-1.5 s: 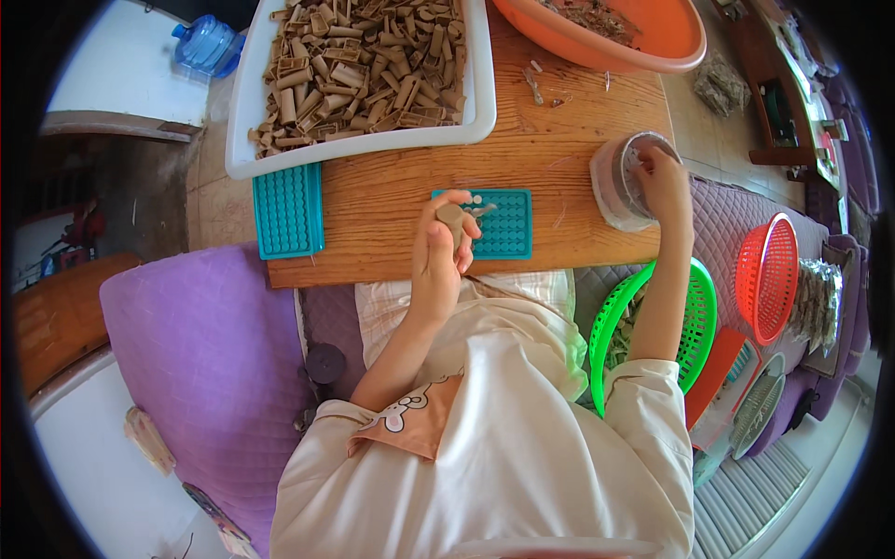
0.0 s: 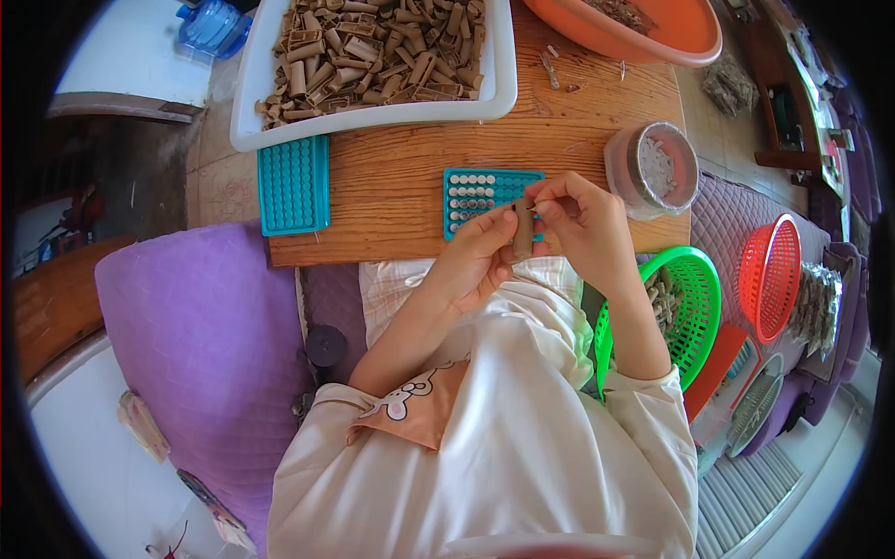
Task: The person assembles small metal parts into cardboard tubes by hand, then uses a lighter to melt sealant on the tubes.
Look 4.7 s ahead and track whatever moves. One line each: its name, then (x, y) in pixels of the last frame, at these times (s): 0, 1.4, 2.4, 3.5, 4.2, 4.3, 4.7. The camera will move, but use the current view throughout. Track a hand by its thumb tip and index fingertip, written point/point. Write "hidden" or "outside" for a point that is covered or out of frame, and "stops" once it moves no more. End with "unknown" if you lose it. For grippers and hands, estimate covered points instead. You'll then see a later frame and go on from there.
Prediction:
brown tube with wired light: (522, 229) (690, 315) hidden hidden hidden hidden hidden
small wired LED module: (552, 71) (552, 71) (558, 75) (520, 194) (501, 210) stops
left hand: (505, 206)/(533, 205) (547, 206)/(542, 167) (434, 38)/(438, 37) (505, 237)/(453, 160) (500, 239)/(486, 170) (501, 235)/(490, 168) (508, 233)/(505, 177)
right hand: (541, 208)/(541, 200) (706, 320)/(704, 308) (587, 98)/(581, 92) (530, 219)/(533, 195) (513, 233)/(521, 221) stops

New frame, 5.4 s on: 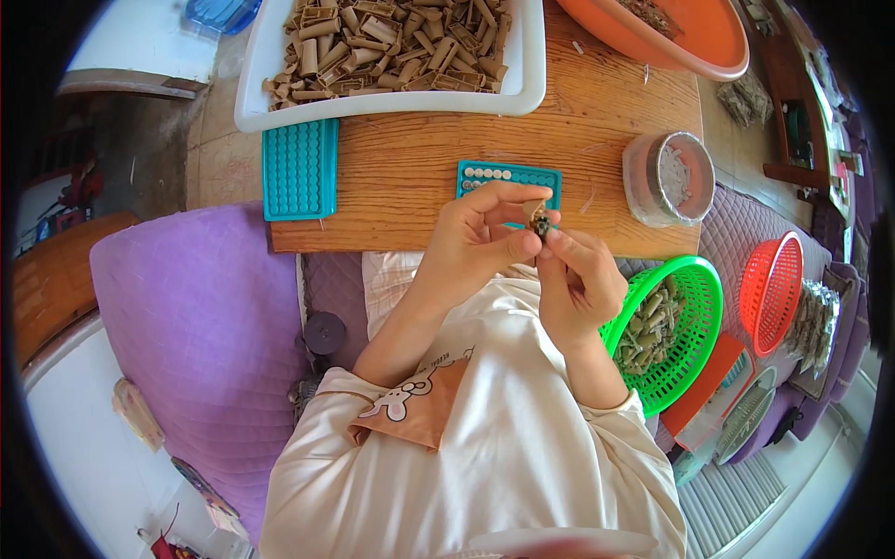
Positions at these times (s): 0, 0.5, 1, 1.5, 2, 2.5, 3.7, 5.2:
brown half-tube casing: (534, 215) (528, 218) (528, 227) (509, 210) (486, 202) (476, 232) (464, 253) (488, 248)
small wired LED module: (541, 226) (526, 225) (524, 230) (503, 207) (478, 196) (472, 229) (458, 241) hidden
left hand: (541, 242)/(543, 189) (528, 227)/(543, 194) (519, 217)/(545, 201) (511, 211)/(514, 181) (467, 188)/(490, 176) (479, 230)/(485, 210) (462, 246)/(475, 229) (490, 249)/(498, 228)
right hand: (543, 246)/(554, 236) (534, 248)/(536, 234) (537, 251)/(540, 239) (542, 240)/(555, 221) (513, 229)/(514, 186) (494, 240)/(488, 215) (513, 187)/(511, 170) (504, 243)/(506, 229)

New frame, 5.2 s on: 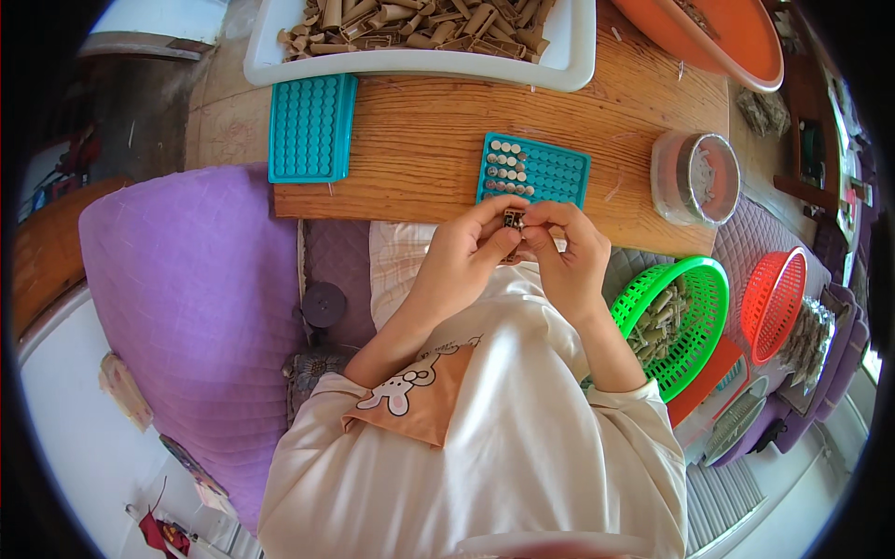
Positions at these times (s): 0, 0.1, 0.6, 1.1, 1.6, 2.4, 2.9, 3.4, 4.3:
brown half-tube casing: (513, 228) (517, 227) (503, 230) (486, 222) (497, 226) (488, 219) (460, 175) (468, 144) (521, 187)
brown half-tube cover: hidden hidden hidden hidden hidden hidden outside (523, 79) (530, 185)
left hand: (516, 229)/(525, 208) (523, 230)/(528, 210) (504, 234)/(521, 213) (490, 218)/(503, 204) (504, 233)/(513, 210) (495, 228)/(503, 199) (441, 167)/(464, 141) (449, 145)/(452, 102) (542, 199)/(530, 162)
right hand: (531, 224)/(535, 210) (538, 223)/(544, 206) (487, 34)/(486, 11) outside outside outside outside (527, 114)/(515, 73) (492, 210)/(495, 198)

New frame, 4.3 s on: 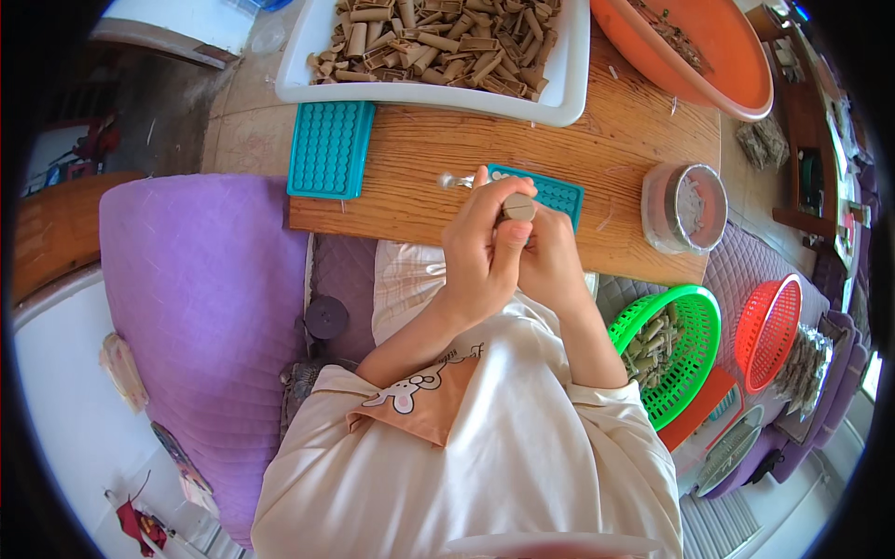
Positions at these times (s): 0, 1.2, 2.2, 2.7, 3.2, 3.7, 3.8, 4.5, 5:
brown half-tube casing: (516, 210) (531, 228) (558, 268) (529, 247) (527, 239) (578, 238) (583, 250) (580, 241) (593, 222)
small wired LED module: (456, 180) (504, 194) hidden hidden hidden (521, 145) (540, 181) (574, 131) (612, 144)
brown half-tube cover: (524, 208) (537, 229) (559, 268) (531, 247) (529, 239) (581, 238) (588, 251) (583, 241) (593, 222)
left hand: (532, 219)/(524, 187) (537, 245)/(539, 219) (546, 250)/(570, 230) (527, 228)/(545, 212) (525, 224)/(542, 208) (559, 254)/(556, 248) (570, 281)/(562, 283) (616, 264)/(608, 210) (601, 255)/(558, 229)
right hand: (489, 230)/(493, 220) (702, 199)/(699, 195) (588, 244)/(592, 243) (555, 229)/(555, 230) (554, 217)/(549, 218) (627, 237)/(578, 230) (623, 247)/(570, 232) (572, 251)/(556, 235) (633, 226)/(599, 201)

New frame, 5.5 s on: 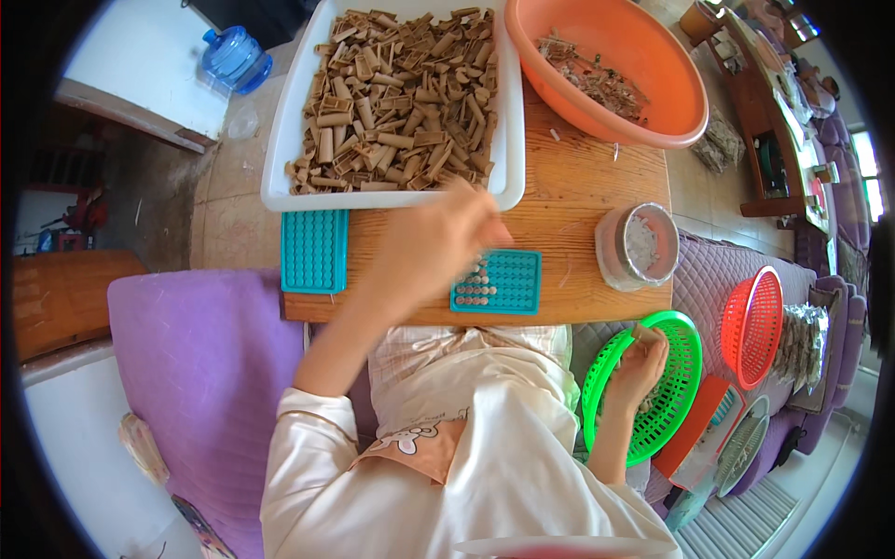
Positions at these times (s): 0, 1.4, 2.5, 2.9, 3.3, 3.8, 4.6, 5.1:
brown half-tube casing: hidden (414, 112) (477, 201) (455, 240) (460, 268) (456, 286) (486, 282) (491, 277)
small wired LED module: hidden hidden (532, 178) (491, 225) (506, 264) (511, 278) (498, 286) (490, 281)
left hand: (505, 235)/(484, 219) (423, 127)/(406, 109) (537, 204)/(526, 164) (509, 234)/(484, 203) (509, 270)/(493, 259) (510, 293)/(503, 266) (479, 296)/(498, 248) (487, 288)/(499, 243)
right hand: (663, 342)/(655, 329) (598, 85)/(613, 88) (555, 198)/(560, 185) (509, 235)/(510, 223) (518, 253)/(519, 239) (531, 286)/(529, 276) (507, 295)/(518, 292) (510, 300)/(507, 294)

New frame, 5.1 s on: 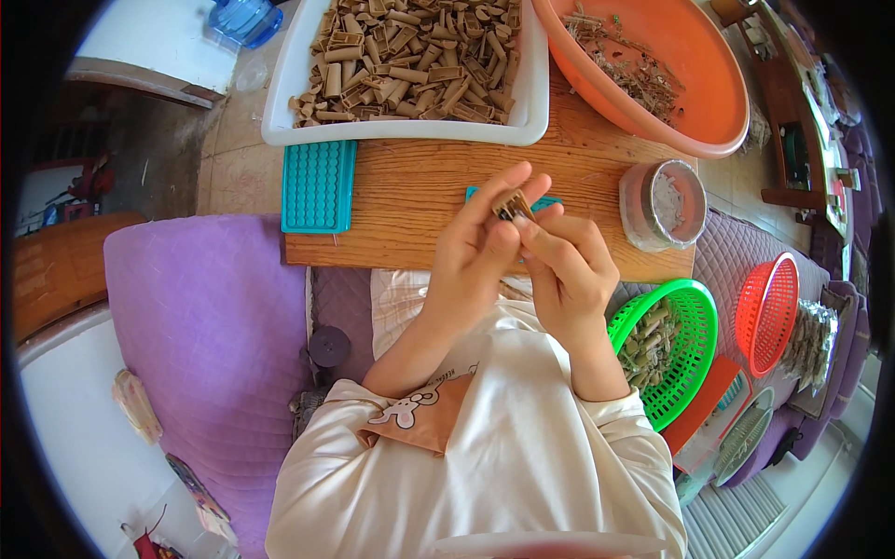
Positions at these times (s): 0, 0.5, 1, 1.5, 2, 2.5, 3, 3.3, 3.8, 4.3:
brown half-tube casing: (513, 208) (499, 199) (490, 196) (496, 205) (451, 220) (474, 249) (453, 253) (465, 256) (459, 262) (468, 265)
small wired LED module: (512, 212) (491, 191) (483, 186) (500, 205) (444, 209) (472, 235) (453, 240) (465, 244) (460, 252) (469, 253)
left hand: (509, 218)/(523, 172) (491, 193)/(498, 161) (464, 183)/(485, 161) (499, 211)/(505, 185) (448, 212)/(448, 189) (476, 245)/(483, 218) (452, 245)/(466, 228) (464, 249)/(475, 231) (461, 257)/(474, 243) (467, 260)/(479, 240)
right hand: (532, 237)/(531, 227) (540, 222)/(547, 205) (525, 219)/(518, 172) (511, 207)/(512, 174) (514, 233)/(517, 213) (490, 239)/(497, 226) (511, 205)/(507, 194) (510, 225)/(512, 214) (513, 226)/(516, 212) (502, 241)/(505, 226)

